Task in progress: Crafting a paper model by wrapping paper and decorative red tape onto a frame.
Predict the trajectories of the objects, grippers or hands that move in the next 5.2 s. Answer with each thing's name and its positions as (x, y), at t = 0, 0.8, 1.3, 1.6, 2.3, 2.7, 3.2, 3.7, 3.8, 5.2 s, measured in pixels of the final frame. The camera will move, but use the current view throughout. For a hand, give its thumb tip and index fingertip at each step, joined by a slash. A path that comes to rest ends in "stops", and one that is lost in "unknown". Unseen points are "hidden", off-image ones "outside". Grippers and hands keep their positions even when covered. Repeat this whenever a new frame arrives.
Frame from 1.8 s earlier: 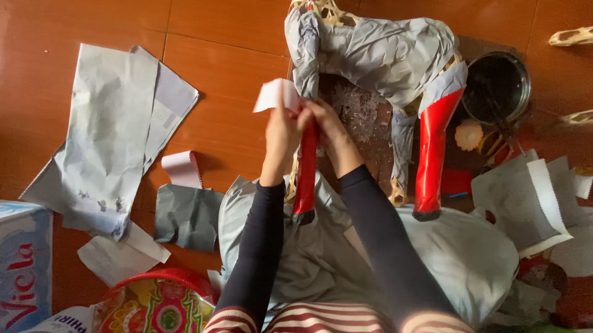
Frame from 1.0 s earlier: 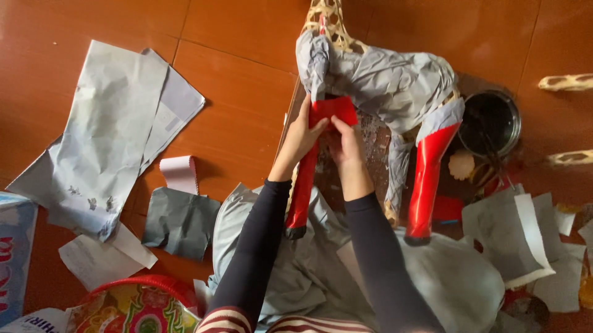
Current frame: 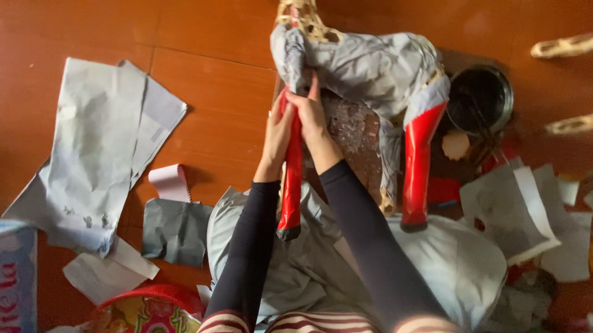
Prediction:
paper-covered bamboo horse model: (363, 69) (334, 93) (302, 107) (299, 109) (291, 116) (300, 106) (309, 99) (294, 103) (291, 104) (299, 133)
wooden glue brush: (484, 128) (467, 135) (454, 141) (440, 145) (351, 117) (294, 150) (289, 137) (444, 127) (448, 128) (447, 134)
left hand: (289, 102)/(288, 87) (282, 104)/(287, 98) (286, 101)/(289, 99) (282, 99)/(290, 95) (280, 100)/(291, 91) (262, 99)/(284, 90) (258, 100)/(288, 92) (294, 107)/(284, 88) (294, 108)/(283, 87) (295, 83)/(273, 62)
right hand: (289, 91)/(313, 69) (474, 138)/(472, 139) (449, 154)/(453, 146) (443, 153)/(436, 152) (350, 156)/(348, 141) (298, 184)/(298, 180) (288, 174)/(292, 173) (441, 130)/(443, 122) (452, 139)/(451, 123) (284, 193)/(282, 174)

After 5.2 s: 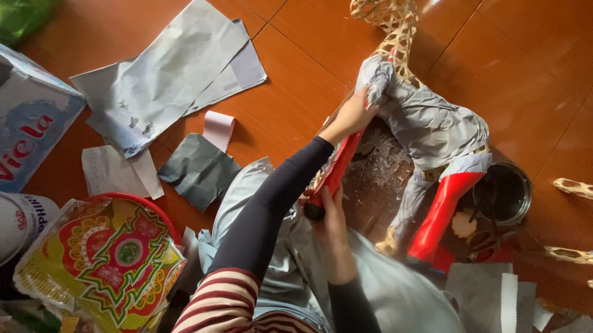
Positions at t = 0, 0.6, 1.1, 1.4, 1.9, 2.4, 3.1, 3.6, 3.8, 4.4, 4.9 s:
paper-covered bamboo horse model: (428, 125) (422, 122) (447, 177) (465, 278) (342, 140) (312, 195) (312, 195) (312, 195) (312, 195) (324, 107) (323, 99)
long pale pink paper strip: (349, 291) (349, 291) (349, 291) (349, 291) (364, 325) (346, 319) (326, 311) (336, 276) (339, 296) (342, 296) (346, 298)
left hand: (377, 110)/(368, 85) (375, 130)/(370, 92) (307, 149)/(338, 154) (365, 190)/(369, 139) (323, 175)/(325, 162) (339, 271)/(339, 265) (330, 275)/(329, 270) (331, 260)/(337, 246) (300, 225)/(299, 208) (312, 174)/(318, 176) (343, 157)/(344, 155)
right hand: (327, 188)/(329, 173) (328, 185)/(334, 169) (431, 228)/(420, 164) (379, 218)/(359, 208) (337, 251)/(333, 245) (338, 252)/(339, 247) (336, 258)/(334, 247) (341, 239)/(341, 244) (335, 246)/(338, 244) (329, 248)/(332, 241) (332, 243)/(336, 233)

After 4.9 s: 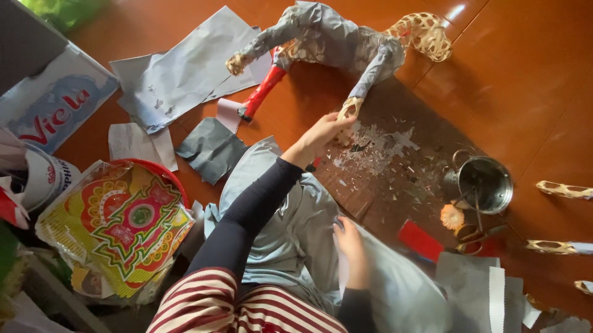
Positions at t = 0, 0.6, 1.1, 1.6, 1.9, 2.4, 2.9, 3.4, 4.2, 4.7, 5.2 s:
paper-covered bamboo horse model: (339, 44) (338, 59) (335, 69) (335, 69) (335, 69) (335, 69) (335, 69) (335, 69) (346, 56) (350, 49) (357, 49)
long pale pink paper strip: (342, 268) (341, 270) (338, 265) (338, 280) (339, 287) (341, 306) (330, 318) (330, 286) (340, 278) (341, 268) (337, 267)
left hand: (353, 116)/(354, 120) (319, 156)/(331, 162) (313, 219)/(318, 219) (306, 236)/(309, 235) (304, 245)/(305, 238) (296, 271)/(295, 270) (321, 199)/(320, 195) (318, 169)/(317, 168) (339, 165)/(338, 164) (342, 181)/(338, 178) (342, 169)/(339, 170)
right hand: (334, 224)/(339, 216) (333, 226)/(337, 220) (336, 222)/(337, 235) (342, 226)/(344, 234) (345, 236)/(345, 252) (350, 248)/(351, 256) (342, 272)/(334, 269) (337, 249)/(333, 250) (334, 238)/(335, 237) (336, 235)/(335, 230) (331, 228)/(333, 232)

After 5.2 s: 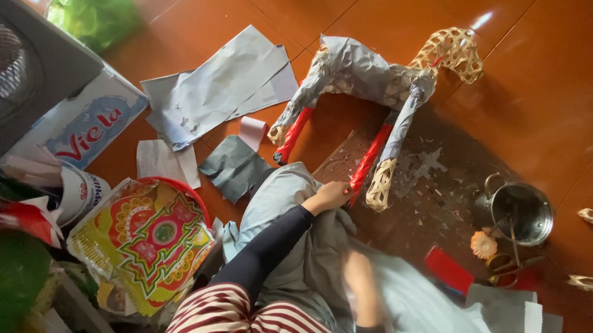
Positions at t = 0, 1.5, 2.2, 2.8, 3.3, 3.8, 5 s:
long pale pink paper strip: (349, 296) (351, 286) (376, 308) stops
left hand: (354, 194)/(351, 194) (361, 185)/(358, 167) (311, 150)/(319, 137) (318, 153)/(326, 140) (308, 154)/(312, 156) (304, 155)/(306, 160) (370, 188)/(371, 182)
right hand: (344, 253)/(346, 257) (346, 245)/(345, 245) (412, 249)/(429, 231) (443, 259)/(480, 249) (423, 252)/(447, 239) (414, 252)/(424, 234) (428, 253)/(425, 252)

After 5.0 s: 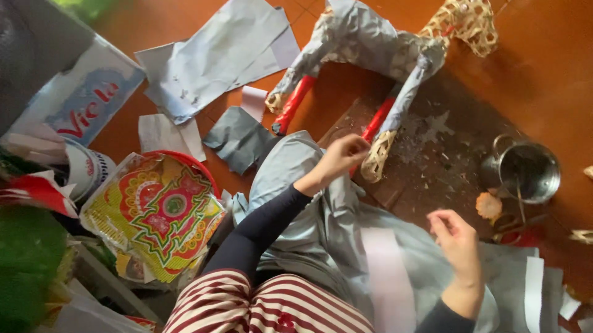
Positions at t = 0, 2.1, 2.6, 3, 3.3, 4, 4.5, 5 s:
right hand: (430, 222)/(427, 220) outside (562, 279)/(559, 277) (507, 163)/(505, 159) (536, 129)/(539, 123) (460, 136)/(481, 128) (437, 150)/(462, 136) (439, 150)/(463, 136)

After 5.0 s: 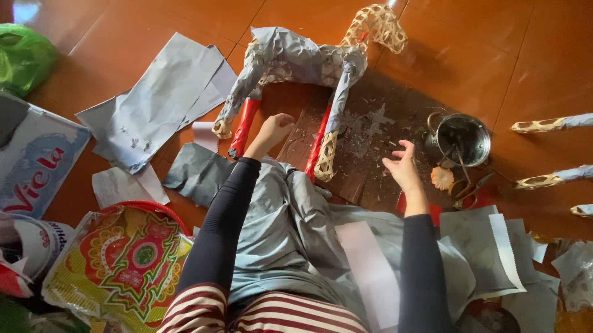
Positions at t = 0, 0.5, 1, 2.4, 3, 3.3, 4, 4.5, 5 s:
dark gray paper sheet: (197, 174) (197, 174) (197, 174) (197, 174) (197, 174) (197, 174) (178, 169) (176, 176) (164, 171)
left hand: (293, 125)/(292, 118) (305, 115)/(299, 105) (293, 113)/(293, 110) (268, 161)/(265, 162) (270, 163)/(269, 161) (223, 167)/(223, 165) (207, 186)/(182, 167) (201, 191)/(195, 191) (164, 185)/(163, 185)
right hand: (384, 158)/(401, 140) (372, 139)/(395, 110) (408, 130)/(426, 116) (342, 190)/(349, 186) (328, 198)/(328, 198) (332, 201)/(333, 198) (329, 214)/(331, 211) (333, 215)/(338, 204) (308, 235)/(303, 219)

